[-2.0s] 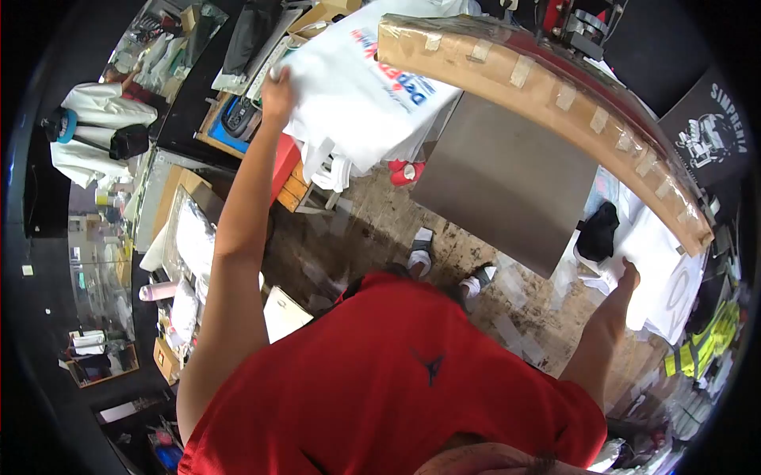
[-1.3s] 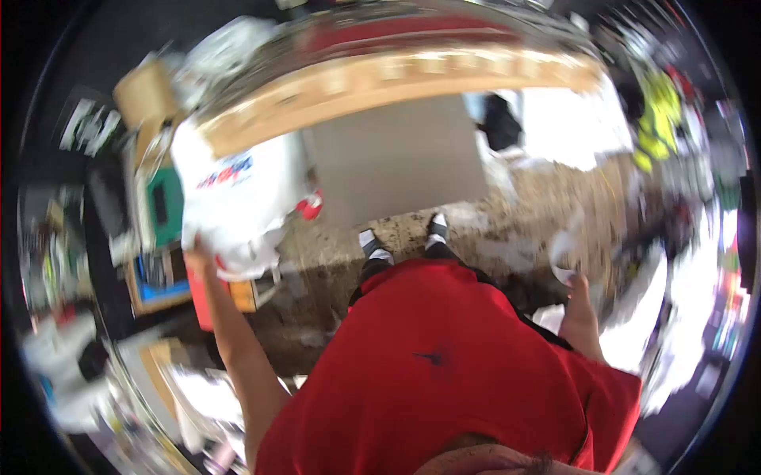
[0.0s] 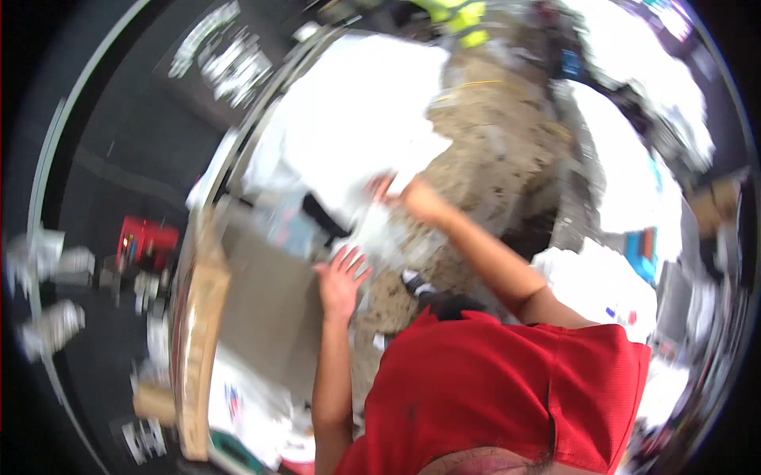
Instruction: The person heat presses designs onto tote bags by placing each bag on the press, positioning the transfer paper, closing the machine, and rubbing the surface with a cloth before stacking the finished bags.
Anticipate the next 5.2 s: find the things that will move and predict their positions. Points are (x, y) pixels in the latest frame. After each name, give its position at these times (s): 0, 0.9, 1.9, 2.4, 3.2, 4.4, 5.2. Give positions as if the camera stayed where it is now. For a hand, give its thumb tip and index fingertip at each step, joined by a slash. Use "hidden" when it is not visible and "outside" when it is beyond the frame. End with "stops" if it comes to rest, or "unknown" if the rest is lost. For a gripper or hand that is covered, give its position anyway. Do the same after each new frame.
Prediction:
white tote bag: (363, 131) (328, 322) (286, 335) (289, 333) (317, 340) (287, 317) (287, 318)
left hand: (323, 260)/(348, 249) (330, 366)/(322, 360) (277, 370)/(276, 374) (275, 367)/(274, 374) (333, 324)/(292, 317) (352, 334)/(309, 314) (349, 332)/(311, 316)
right hand: (381, 198)/(379, 195) (371, 277)/(364, 272) (304, 292)/(303, 281) (302, 291)/(302, 281) (323, 222)/(317, 193) (318, 204)/(320, 192) (294, 186)/(295, 184)

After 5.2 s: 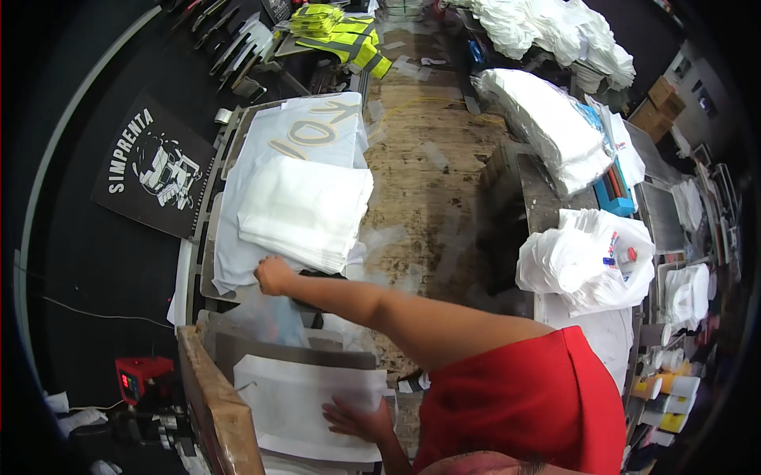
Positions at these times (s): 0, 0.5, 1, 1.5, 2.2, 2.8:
white tote bag: (312, 406) (315, 415) (316, 422) (324, 418) (324, 413) (316, 421)
transfer film with colored logo: (269, 318) (278, 354) (301, 423) (297, 409) stops
left hand: (376, 395)/(333, 396) (385, 408)/(334, 412) (373, 444)/(351, 445) (353, 464)/(342, 467) (372, 464)/(380, 465) (359, 469)/(361, 470)
right hand: (265, 278)/(265, 275) (270, 347)/(267, 338) (320, 405)/(316, 407) (315, 390)/(301, 381) (309, 386)/(298, 373) (310, 388)/(294, 375)

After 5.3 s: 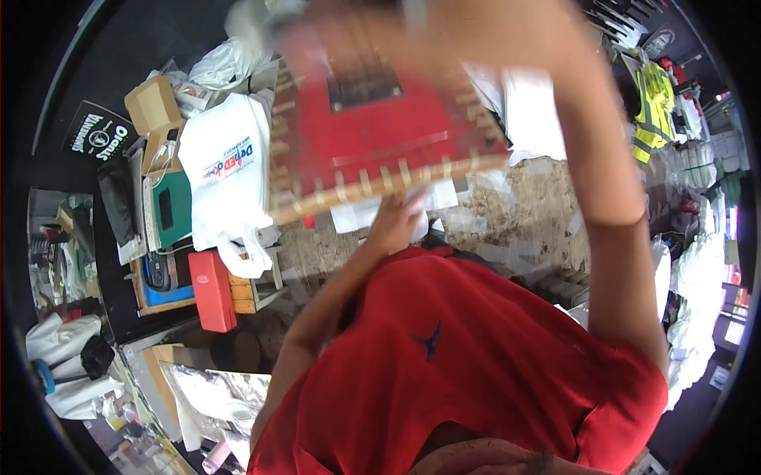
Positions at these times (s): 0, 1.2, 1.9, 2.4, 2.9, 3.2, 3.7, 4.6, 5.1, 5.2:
black cloth: (488, 133) (488, 133) (491, 130) (483, 120) (424, 180) (406, 148) (391, 151) (406, 200) (402, 165) (404, 168)
red heat press: hidden (415, 90) (387, 106) (387, 106) (410, 123) (420, 120) (405, 123) (393, 117) (379, 122) (379, 121)

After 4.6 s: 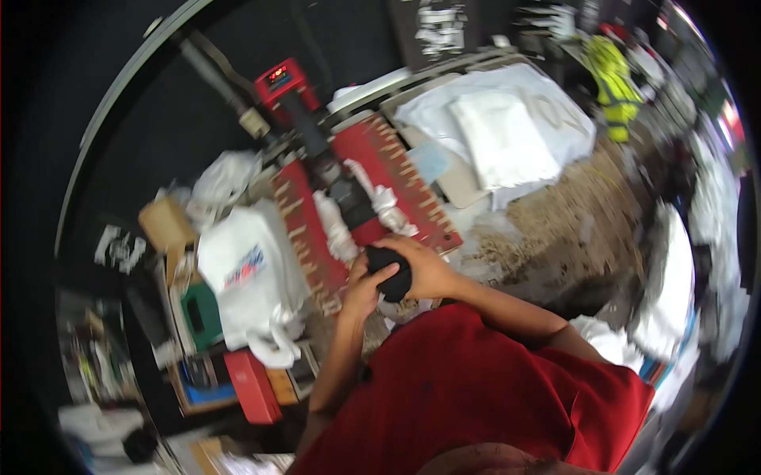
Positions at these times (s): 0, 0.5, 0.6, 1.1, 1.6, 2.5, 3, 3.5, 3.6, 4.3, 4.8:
black cloth: (389, 273) (373, 247) (374, 249) (368, 235) (366, 257) (373, 263) (377, 271) (379, 272) (380, 273) (374, 268) (363, 255)
red heat press: (359, 208) (348, 216) (347, 215) (341, 212) (346, 205) (358, 210) (356, 213) (353, 210) (348, 206) (346, 209) (345, 200)
left hand: (394, 262)/(387, 246) (386, 270)/(354, 218) (384, 271)/(358, 220) (372, 245)/(359, 224) (334, 196)/(307, 196) (340, 190)/(329, 202) (343, 196)/(341, 207) (344, 202)/(332, 216) (331, 204)/(321, 217) (337, 198)/(329, 212) (330, 182)/(325, 198)
right hand: (396, 288)/(379, 239) (382, 262)/(376, 216) (382, 266)/(372, 218) (362, 258)/(355, 207) (367, 268)/(357, 244) (369, 273)/(372, 247) (376, 283)/(370, 255) (385, 285)/(367, 264) (387, 284)/(369, 270) (382, 282)/(359, 266) (372, 266)/(348, 249)

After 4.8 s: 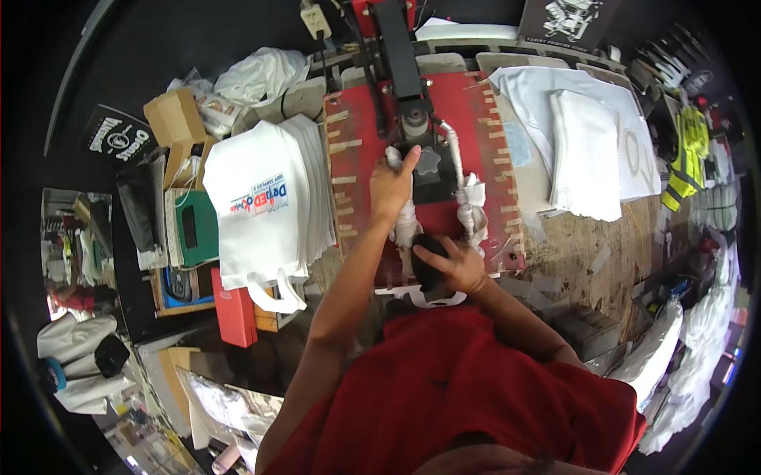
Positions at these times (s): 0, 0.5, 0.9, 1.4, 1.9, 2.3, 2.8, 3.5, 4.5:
black cloth: (429, 261) (428, 262) (427, 266) (430, 264) (432, 261) (431, 270) (484, 317) (521, 361) (498, 316)
red heat press: (424, 176) (426, 176) (428, 180) (426, 176) (428, 175) (431, 180) (434, 183) (478, 241) (441, 159)
left hand: (416, 149)/(396, 158) (428, 154)/(410, 157) (427, 154)/(401, 160) (425, 151)/(410, 154) (426, 152)/(408, 160) (427, 146)/(403, 152) (405, 193)/(410, 174) (559, 238)/(555, 227) (495, 352)/(478, 326)
right hand: (431, 270)/(415, 247) (428, 272)/(420, 244) (424, 282)/(421, 247) (430, 272)/(422, 249) (436, 272)/(424, 245) (434, 277)/(426, 246) (459, 336)/(488, 293) (512, 377)/(517, 346) (497, 318)/(495, 297)

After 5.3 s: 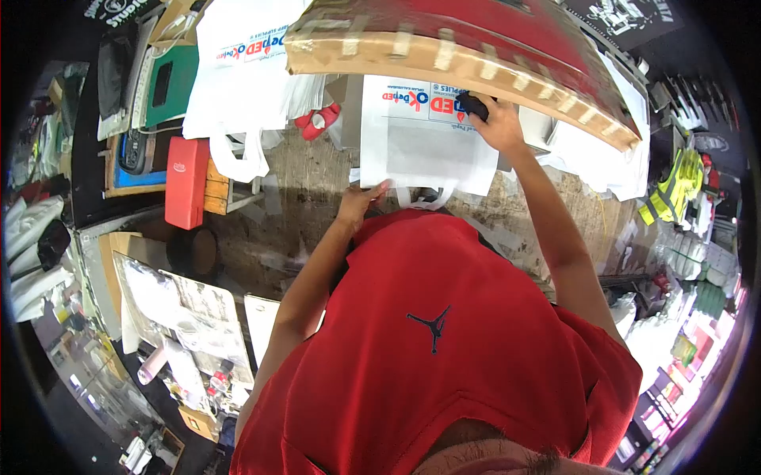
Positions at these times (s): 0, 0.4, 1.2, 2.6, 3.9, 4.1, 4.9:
white tote bag: (426, 131) (436, 107) stops
black cloth: (472, 107) (380, 106) (429, 91) (424, 88) (401, 92) (400, 80) (397, 82)
left hand: (382, 178)/(379, 179) (322, 209)/(327, 212) (333, 205)/(337, 211) (419, 95)/(428, 81) (400, 100)/(404, 81) (397, 88)/(402, 72) (402, 90)/(394, 77)
right hand: (471, 107)/(475, 89) (377, 99)/(380, 98) (429, 85)/(432, 84) (543, 159)/(547, 154) (491, 243)/(487, 249) (486, 235)/(485, 239) (488, 223)/(487, 228)

